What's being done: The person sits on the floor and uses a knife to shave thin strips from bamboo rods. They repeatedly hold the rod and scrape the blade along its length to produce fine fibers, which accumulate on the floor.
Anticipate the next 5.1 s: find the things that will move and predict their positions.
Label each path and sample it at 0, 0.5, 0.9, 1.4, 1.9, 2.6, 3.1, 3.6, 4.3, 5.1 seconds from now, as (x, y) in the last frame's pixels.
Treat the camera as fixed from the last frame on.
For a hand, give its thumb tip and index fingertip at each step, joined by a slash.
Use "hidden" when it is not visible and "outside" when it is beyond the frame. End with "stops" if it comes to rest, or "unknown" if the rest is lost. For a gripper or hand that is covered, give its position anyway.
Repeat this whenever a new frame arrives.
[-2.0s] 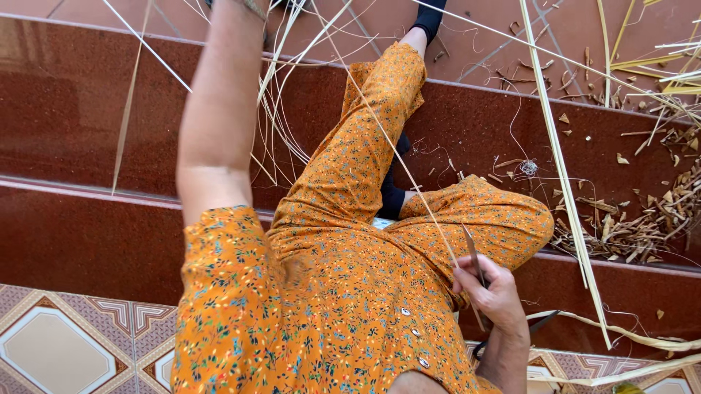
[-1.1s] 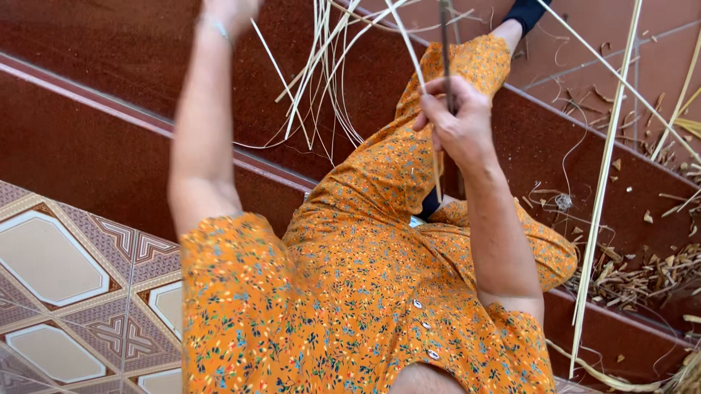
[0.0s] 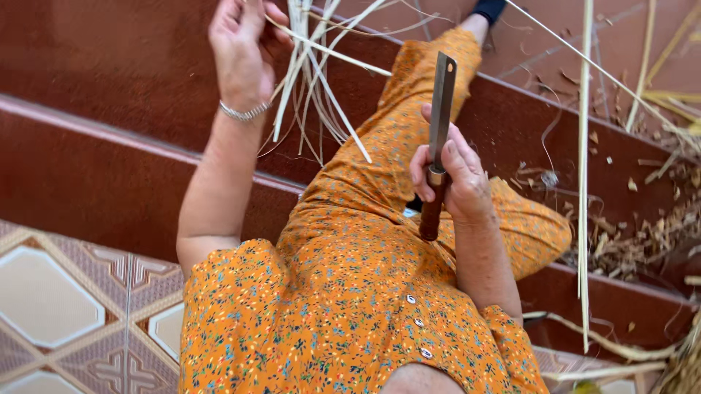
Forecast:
knife with wooden handle: (438, 148) (568, 212) (582, 234) (585, 255) (591, 259) (584, 258) (581, 257) (576, 253) (569, 243) (580, 245)
long pale bamboo strip: (287, 31) (544, 87) (433, 69) (438, 106) (447, 108) (447, 108) (447, 103) (449, 99) (451, 99) (476, 97)
left hand: (253, 2)/(266, 7) (437, 98)/(447, 98) (519, 184)/(516, 184) (574, 221)/(571, 212) (566, 220)/(561, 215) (564, 219)/(554, 215) (566, 221)/(551, 213) (556, 217)/(543, 210) (556, 213)/(551, 202) (557, 209)/(549, 201)
right hand: (455, 143)/(429, 108) (589, 222)/(583, 169) (599, 248)/(594, 211) (617, 271)/(583, 213) (619, 276)/(583, 219) (613, 273)/(577, 221) (607, 269)/(576, 222) (601, 263)/(574, 223) (593, 251)/(578, 219) (607, 255)/(567, 213)

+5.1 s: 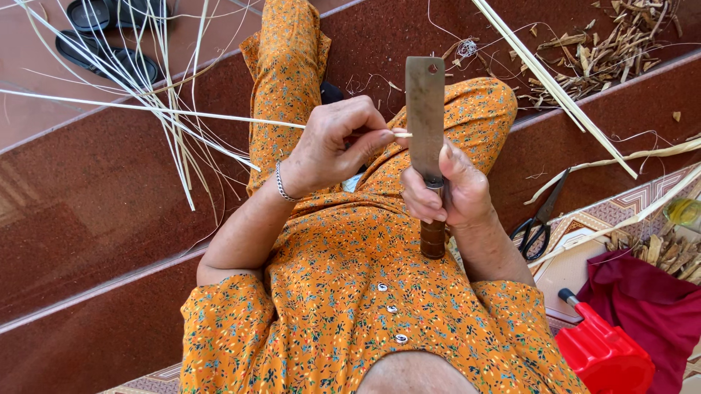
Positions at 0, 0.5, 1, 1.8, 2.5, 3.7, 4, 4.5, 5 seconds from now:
knife with wooden handle: (428, 158) (428, 159) (425, 158) (424, 157) (418, 156) (425, 147) (433, 149) (430, 149) (453, 132)
long pale bamboo strip: (214, 116) (214, 112) (211, 109) (206, 108) (209, 108) (218, 119) (224, 122) (226, 116) (231, 97)
left hand: (391, 137)/(379, 135) (397, 145)/(378, 143) (391, 134)/(373, 136) (390, 133)/(376, 132) (391, 138)/(373, 137) (398, 132)/(387, 133) (400, 134)/(395, 116) (418, 147)/(422, 132) (353, 133)/(348, 130)
right hand: (454, 151)/(399, 135) (455, 150)/(400, 138) (451, 142)/(396, 128) (448, 146)/(393, 124) (441, 147)/(397, 128) (450, 134)/(404, 127) (462, 136)/(414, 128) (453, 132)/(418, 137) (483, 109)/(446, 109)

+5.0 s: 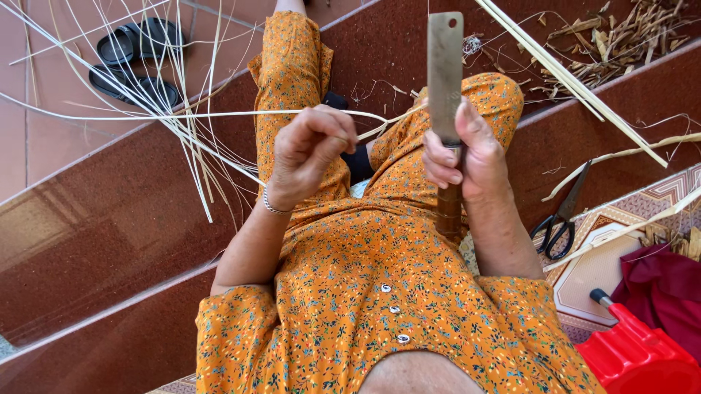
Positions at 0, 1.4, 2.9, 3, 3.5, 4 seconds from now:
knife with wooden handle: (447, 129) (463, 200) (457, 85) (455, 82) (447, 54) (474, 50)
long pale bamboo strip: (225, 114) (284, 171) (251, 157) (250, 155) (239, 134) (208, 113)
left hand: (344, 138)/(338, 136) (374, 197)/(386, 183) (372, 148)/(360, 144) (366, 141)/(355, 140) (350, 117)/(341, 118) (321, 88)/(317, 86)
right hand: (474, 103)/(437, 106) (503, 213)/(421, 209) (484, 59)/(430, 61) (485, 49)/(433, 55) (467, 20)/(430, 26) (507, 28)/(442, 10)

